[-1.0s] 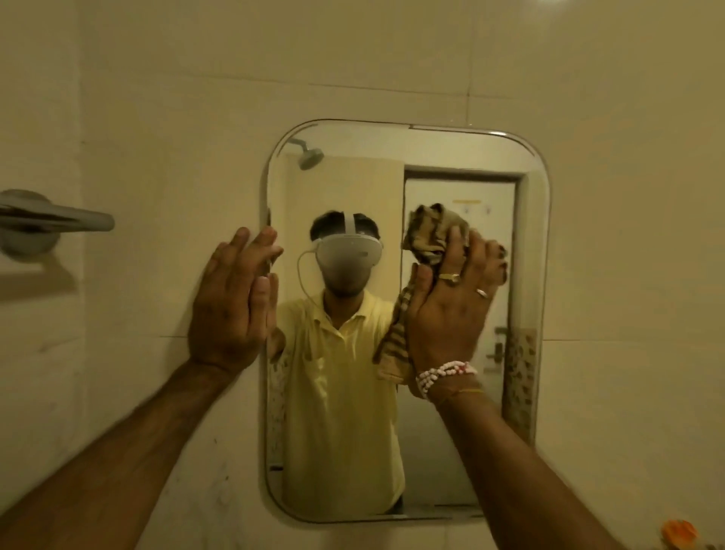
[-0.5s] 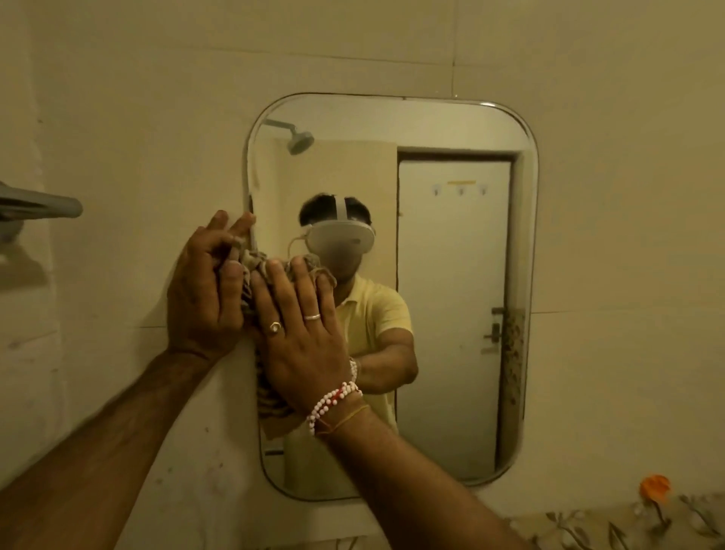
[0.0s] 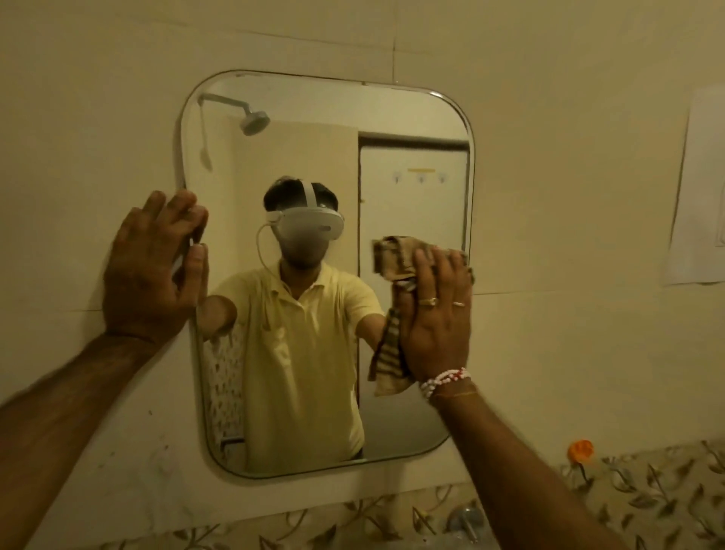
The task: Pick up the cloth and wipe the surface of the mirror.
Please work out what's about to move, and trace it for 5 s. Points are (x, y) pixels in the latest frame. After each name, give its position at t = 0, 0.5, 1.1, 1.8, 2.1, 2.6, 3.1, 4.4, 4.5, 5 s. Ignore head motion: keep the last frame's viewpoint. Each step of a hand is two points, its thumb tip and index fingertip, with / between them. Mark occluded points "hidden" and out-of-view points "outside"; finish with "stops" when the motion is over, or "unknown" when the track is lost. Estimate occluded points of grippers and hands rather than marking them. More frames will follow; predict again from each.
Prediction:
striped brown cloth: (403, 270) (360, 270) (234, 346) (365, 315) (231, 347) (355, 384) (377, 369) (429, 326) (429, 291) (414, 106)
left hand: (197, 245)/(191, 206) (197, 243)/(195, 210) (196, 244)/(190, 209) (214, 286)/(196, 251) (211, 302)/(193, 266) (210, 305)/(190, 270) (214, 308)/(191, 269) (209, 320)/(185, 261) (205, 328)/(179, 270) (226, 322)/(199, 270)
right hand: (410, 285)/(426, 250) (348, 292)/(374, 259) (255, 373)/(256, 328) (363, 336)/(385, 301) (216, 390)/(228, 345) (357, 407)/(363, 367) (360, 392)/(379, 356) (438, 337)/(447, 304) (441, 298)/(449, 265) (430, 113)/(446, 77)

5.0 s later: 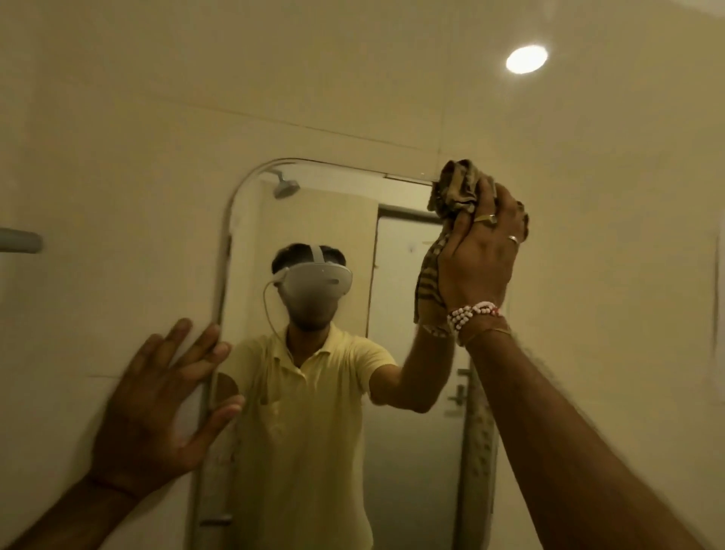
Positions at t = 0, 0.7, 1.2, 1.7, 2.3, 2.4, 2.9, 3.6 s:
striped brown cloth: (455, 202) (262, 190) (269, 265) (514, 393) outside outside outside outside
left hand: (238, 400)/(221, 340) (237, 392)/(223, 339) (239, 368)/(228, 323) (520, 485)/(502, 423) outside outside outside outside
right hand: (471, 211)/(488, 180) (284, 221)/(279, 172) (282, 299)/(290, 247) (578, 441)/(554, 374) outside outside outside outside

